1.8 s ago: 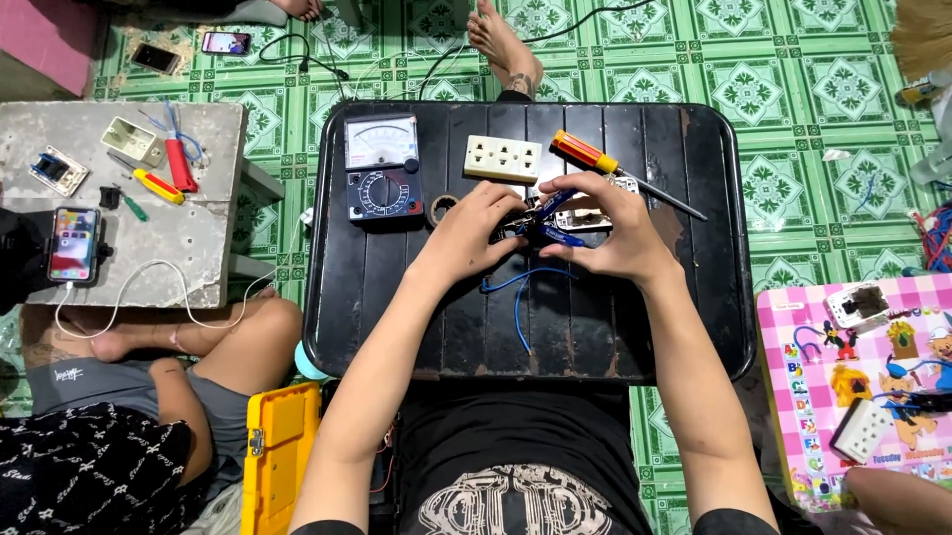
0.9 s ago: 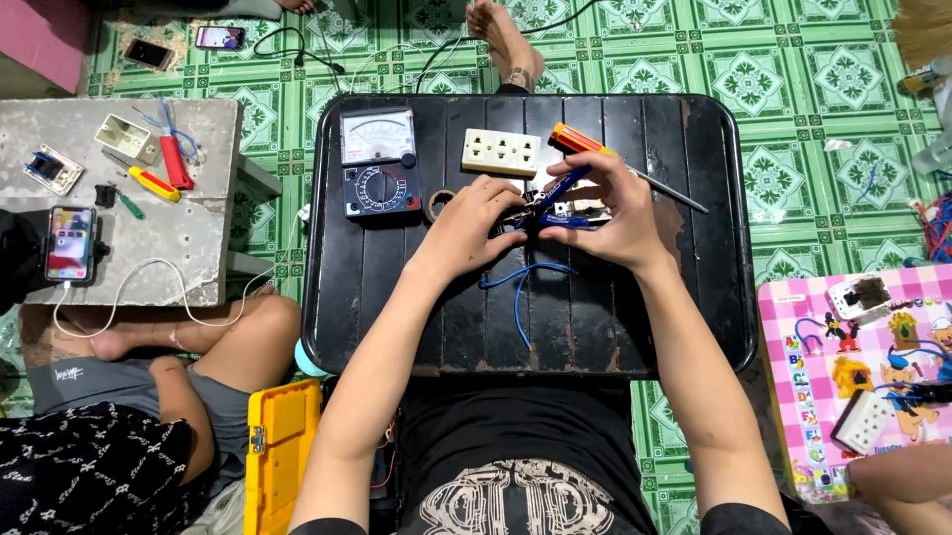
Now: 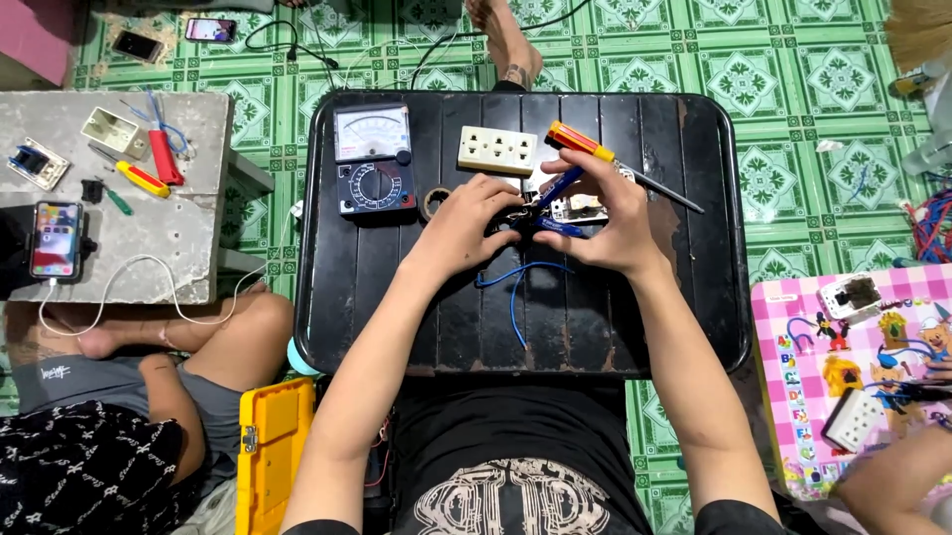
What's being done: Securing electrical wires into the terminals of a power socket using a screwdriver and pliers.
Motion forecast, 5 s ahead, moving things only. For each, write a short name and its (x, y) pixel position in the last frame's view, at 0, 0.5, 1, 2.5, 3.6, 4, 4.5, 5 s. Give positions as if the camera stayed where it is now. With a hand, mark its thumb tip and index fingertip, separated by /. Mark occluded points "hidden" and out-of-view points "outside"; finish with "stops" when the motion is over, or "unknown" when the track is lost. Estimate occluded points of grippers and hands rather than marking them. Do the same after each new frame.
left hand: (514, 237)/(519, 205) (512, 235)/(519, 204) (512, 236)/(518, 202) (502, 244)/(520, 207) (512, 226)/(512, 212) (512, 221)/(514, 216) stops
right hand: (534, 232)/(562, 148) (536, 234)/(553, 157) (535, 228)/(559, 157) (540, 209)/(567, 128) (539, 230)/(566, 139) (536, 230)/(563, 141) (538, 223)/(560, 153) (540, 221)/(578, 163)

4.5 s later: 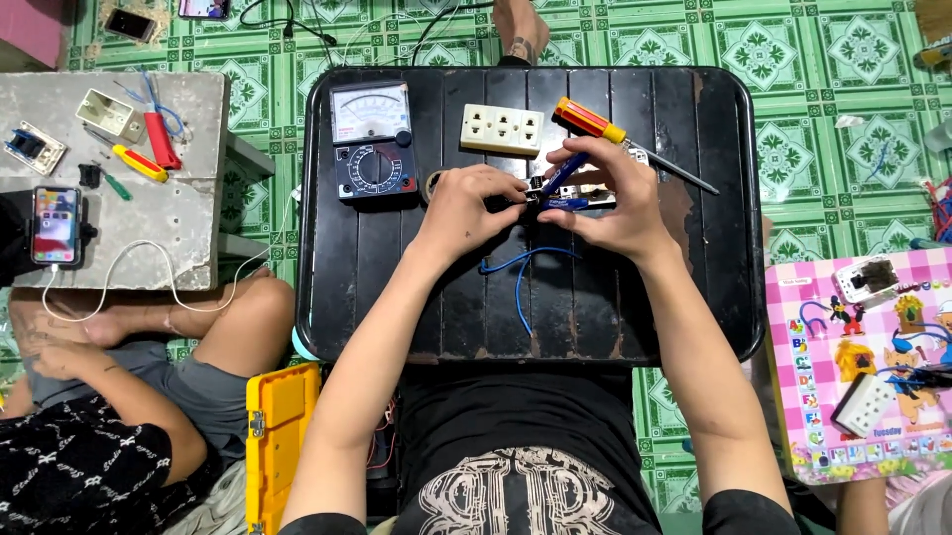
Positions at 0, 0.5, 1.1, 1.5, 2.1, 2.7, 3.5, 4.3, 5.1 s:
blue-handled cutting pliers: (559, 186) (566, 184) (569, 170) (536, 187) (530, 183) (565, 189) (564, 191) (569, 182) (578, 176)
right hand: (543, 209)/(567, 137) (545, 208)/(585, 146) (544, 187)/(583, 112) (514, 207)/(525, 134) (514, 206)/(510, 143) (551, 217)/(577, 130) (547, 218)/(576, 133) (551, 204)/(595, 141) (563, 180)/(596, 120)

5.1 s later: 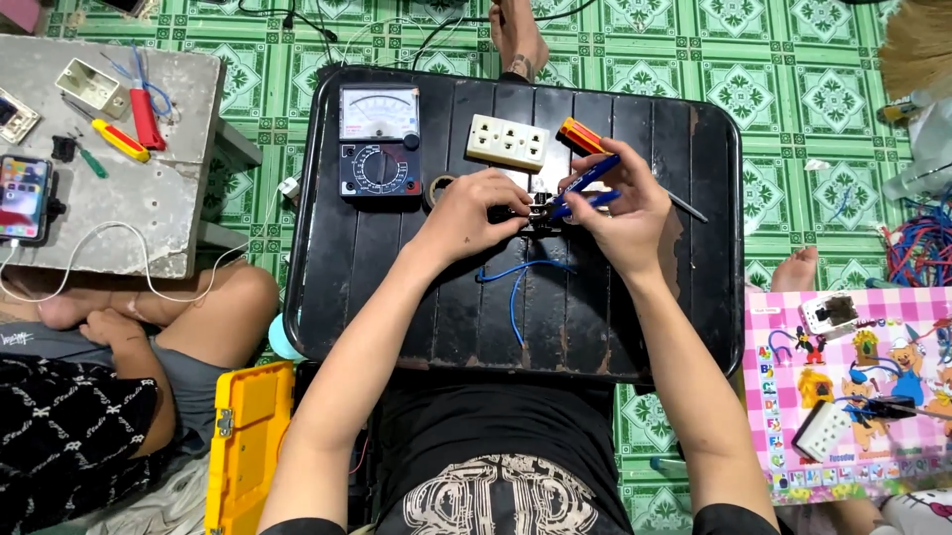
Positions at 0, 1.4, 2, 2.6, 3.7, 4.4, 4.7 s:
blue-handled cutting pliers: (583, 192) (578, 194) (580, 188) (591, 189) (535, 208) (581, 176) (596, 172)
right hand: (568, 194)/(607, 139) (550, 210)/(599, 137) (554, 197)/(613, 130) (566, 199)/(635, 123) (521, 231)/(508, 154) (567, 186)/(590, 112) (594, 164)/(611, 117)

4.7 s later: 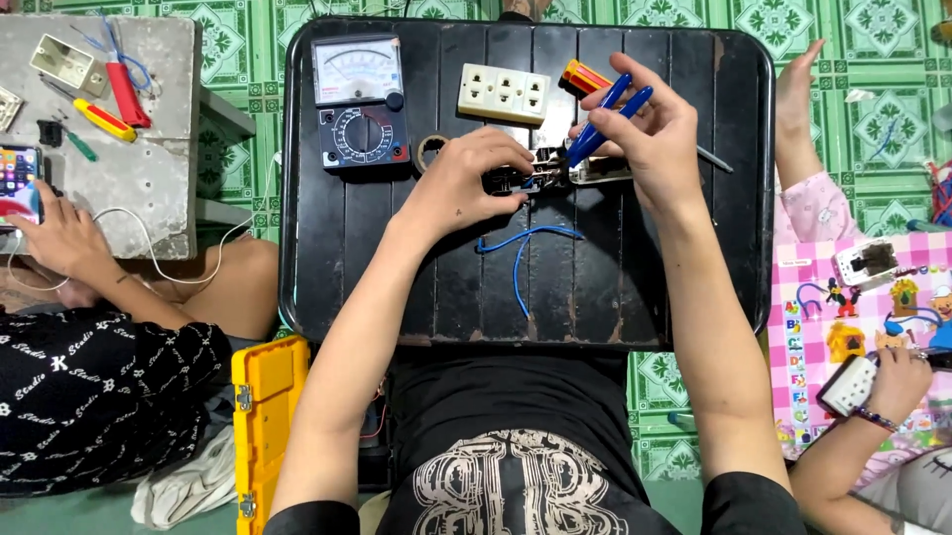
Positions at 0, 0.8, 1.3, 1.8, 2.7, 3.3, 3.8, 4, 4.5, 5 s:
blue-handled cutting pliers: (598, 126) (614, 120) (613, 119) (620, 126) (619, 130) (616, 133) (606, 140) stops
left hand: (518, 200)/(526, 174) (542, 205)/(528, 193) (518, 211)/(524, 197) (534, 208)/(529, 199) (543, 170)/(543, 152) (538, 161)/(541, 149) stops
right hand: (594, 117)/(613, 59) (623, 104)/(637, 48) (602, 120)/(629, 49) (622, 119)/(647, 56) (616, 148)/(672, 56) (605, 156)/(673, 56) (590, 162)/(665, 59) (587, 162)/(663, 60) (586, 162)/(661, 58) (591, 153)/(660, 66)

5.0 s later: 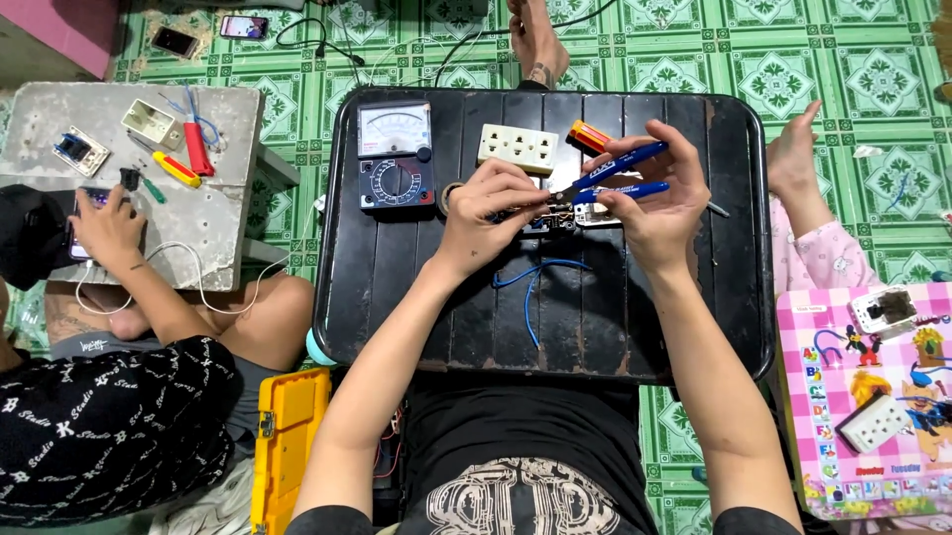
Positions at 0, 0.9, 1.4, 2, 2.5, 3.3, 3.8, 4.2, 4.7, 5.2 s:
blue-handled cutting pliers: (608, 178) (610, 185) (603, 184) (600, 189) (601, 194) (629, 180) (630, 179) (624, 179) stops
left hand: (545, 199)/(549, 196) (542, 198)/(550, 196) (543, 200)/(550, 198) (543, 200)/(550, 200) (542, 201)/(549, 200) (547, 236)/(562, 222) (547, 218)/(557, 207) (548, 216)/(550, 192) (551, 218)/(553, 192) (547, 218)/(551, 201)
right hand: (595, 194)/(653, 120) (591, 209)/(659, 115) (584, 208)/(643, 123) (580, 214)/(641, 130) (576, 221)/(639, 129) (608, 189)/(655, 110) (615, 185)/(654, 112) (637, 173)/(666, 113) stops

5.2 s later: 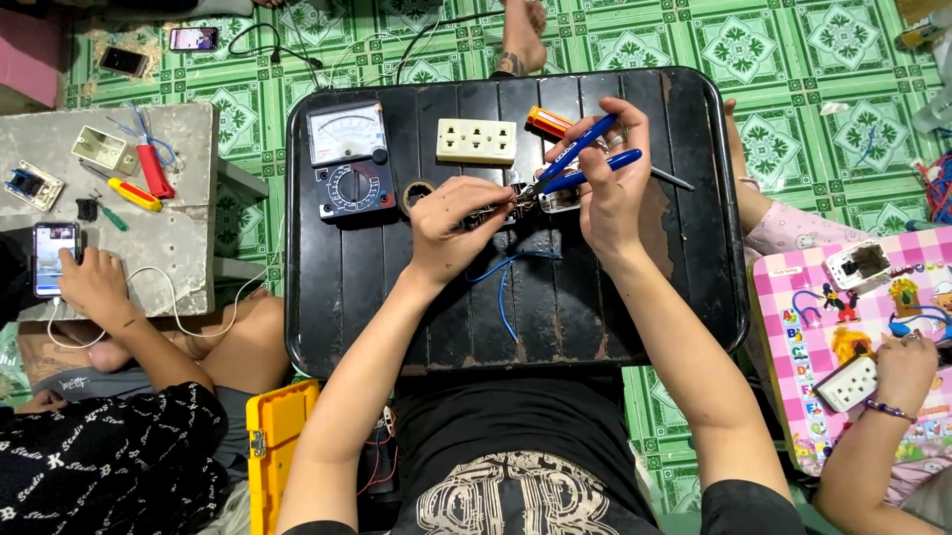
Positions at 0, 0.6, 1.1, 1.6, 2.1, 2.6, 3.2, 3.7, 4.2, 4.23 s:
blue-handled cutting pliers: (573, 163) (565, 168) (576, 160) (569, 169) (568, 174) (568, 180) (560, 183) (575, 159) (582, 143) (583, 141)
black socket insert with metal terminals: (509, 211) (509, 211) (509, 211) (509, 211) (509, 211) (509, 211) (509, 211) (519, 199) (518, 169) (517, 166)
left hand: (508, 209)/(508, 192) (500, 196)/(512, 189) (496, 186)/(501, 181) (505, 197)/(502, 180) (505, 197)/(515, 192) (504, 199)/(512, 195) (500, 198)/(512, 183) (505, 199)/(515, 195) (523, 214)/(521, 213) (523, 209)/(520, 210)
right hand: (583, 154)/(606, 103) (561, 155)/(600, 112) (603, 140)/(614, 109) (600, 135)/(600, 111) (594, 133)/(588, 120) (579, 137)/(596, 127) (544, 163)/(591, 139) (541, 164)/(564, 118) (543, 153)/(569, 100) (544, 152)/(569, 99)

